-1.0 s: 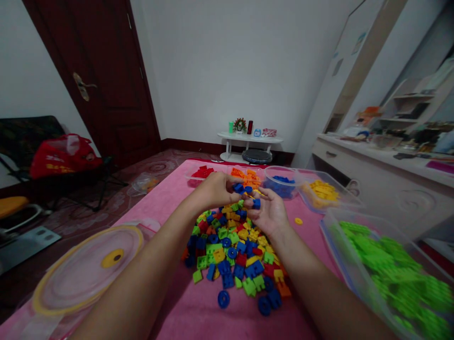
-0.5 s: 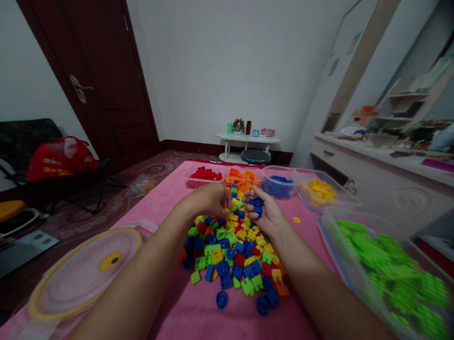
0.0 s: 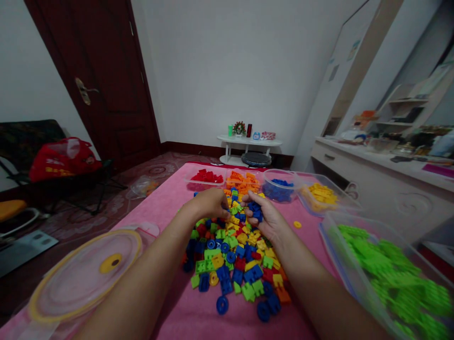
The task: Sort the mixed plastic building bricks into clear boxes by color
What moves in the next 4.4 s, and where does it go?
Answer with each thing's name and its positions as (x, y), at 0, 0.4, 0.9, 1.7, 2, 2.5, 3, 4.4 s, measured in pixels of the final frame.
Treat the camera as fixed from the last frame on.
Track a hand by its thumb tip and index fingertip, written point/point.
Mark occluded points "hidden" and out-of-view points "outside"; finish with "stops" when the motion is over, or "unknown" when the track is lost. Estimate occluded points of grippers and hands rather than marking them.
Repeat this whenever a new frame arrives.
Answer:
handful of blue bricks: (255, 210) (251, 212) (255, 209) (260, 206) (261, 205) (266, 198) (277, 185) hidden
left hand: (228, 216)/(226, 214) (242, 194)/(237, 201) (246, 188)/(237, 199) (243, 191)/(246, 194) (250, 200)/(252, 196) (214, 172)/(213, 176) (209, 180)/(208, 180) (223, 220)/(232, 208)
right hand: (248, 192)/(244, 199) (243, 192)/(239, 198) (246, 188)/(243, 194) (246, 196)/(249, 200) (250, 189)/(250, 204) (273, 179)/(265, 187) (282, 164)/(282, 167) (229, 227)/(228, 215)

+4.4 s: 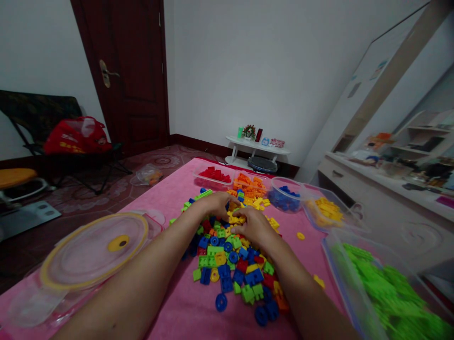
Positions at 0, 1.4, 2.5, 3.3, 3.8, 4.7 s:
handful of yellow bricks: (236, 217) (264, 208) (330, 209) hidden hidden hidden
handful of yellow bricks: hidden hidden hidden hidden (273, 227) (267, 210)
left hand: (228, 220)/(239, 209) (262, 205)/(272, 205) (249, 194)/(252, 192) (249, 221)/(252, 212) (233, 225)/(240, 220) (254, 193)/(249, 190)
right hand: (233, 228)/(234, 216) (266, 193)/(262, 197) (345, 180)/(333, 183) (285, 218)/(280, 218) (271, 231)/(269, 224) (273, 203)/(268, 203)

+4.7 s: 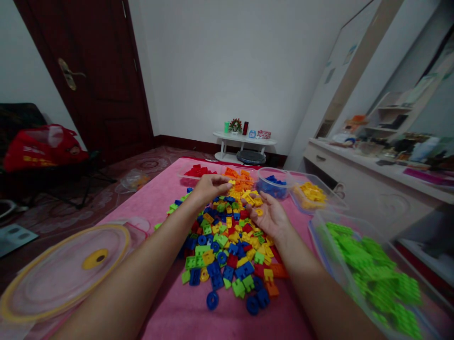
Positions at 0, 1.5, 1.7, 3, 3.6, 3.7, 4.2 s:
handful of yellow bricks: (254, 201) (310, 193) hidden hidden hidden hidden hidden
handful of yellow bricks: hidden hidden hidden (269, 216) (274, 214) (307, 195) (310, 194)
left hand: (237, 187)/(233, 185) (236, 188)/(239, 186) (239, 197)/(242, 196) (250, 200)/(250, 196) (259, 206)/(261, 197) (252, 196)/(255, 193) (238, 189)/(239, 188)
right hand: (258, 194)/(254, 195) (317, 158)/(306, 163) (272, 195)/(271, 194) (265, 206)/(264, 209) (276, 198)/(273, 204) (304, 180)/(295, 192) (303, 166)/(298, 169)

